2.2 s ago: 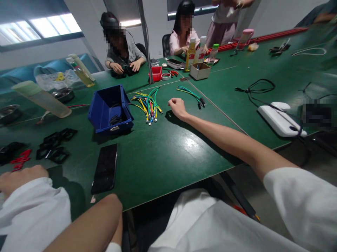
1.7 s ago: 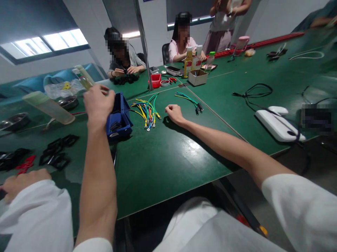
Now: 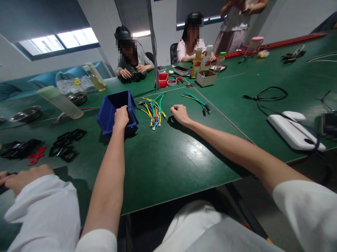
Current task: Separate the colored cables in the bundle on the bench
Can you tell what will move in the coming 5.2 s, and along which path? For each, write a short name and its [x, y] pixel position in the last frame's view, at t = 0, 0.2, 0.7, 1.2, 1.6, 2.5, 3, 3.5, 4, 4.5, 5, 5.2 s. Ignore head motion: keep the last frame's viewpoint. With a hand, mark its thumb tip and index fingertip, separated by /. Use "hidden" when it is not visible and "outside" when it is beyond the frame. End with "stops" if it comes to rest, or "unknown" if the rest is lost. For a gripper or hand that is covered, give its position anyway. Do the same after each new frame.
green cable with ring terminal: [160, 104] [160, 104] [160, 104] [160, 104] [160, 104] [160, 104] [159, 102] [160, 103] [164, 104] [168, 99] [167, 92] [168, 94]
right hand: [172, 109]/[171, 114] [172, 110]/[171, 113] [172, 109]/[171, 113] [172, 109]/[171, 114] [172, 109]/[171, 114] [163, 110]/[165, 114] [159, 110]/[162, 113] [161, 112]/[163, 113] [166, 115]/[169, 120] [168, 113]/[169, 115] stops

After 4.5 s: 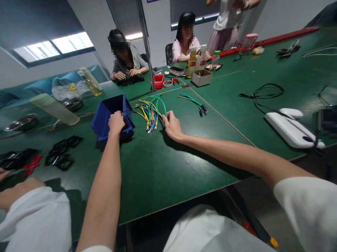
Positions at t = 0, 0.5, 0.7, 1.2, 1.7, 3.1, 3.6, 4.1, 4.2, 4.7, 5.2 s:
green cable with ring terminal: [162, 102] [161, 94] [162, 96] [161, 96] [160, 96] [169, 93] [172, 92] stops
left hand: [125, 115]/[123, 117] [123, 112]/[123, 113] [123, 112]/[122, 112] [113, 112]/[118, 110] [136, 123]/[140, 120] [153, 128]/[154, 126] [154, 129]/[155, 127] [155, 129]/[154, 127] [155, 128]/[153, 127] [154, 129]/[153, 129] [153, 128]/[154, 127]

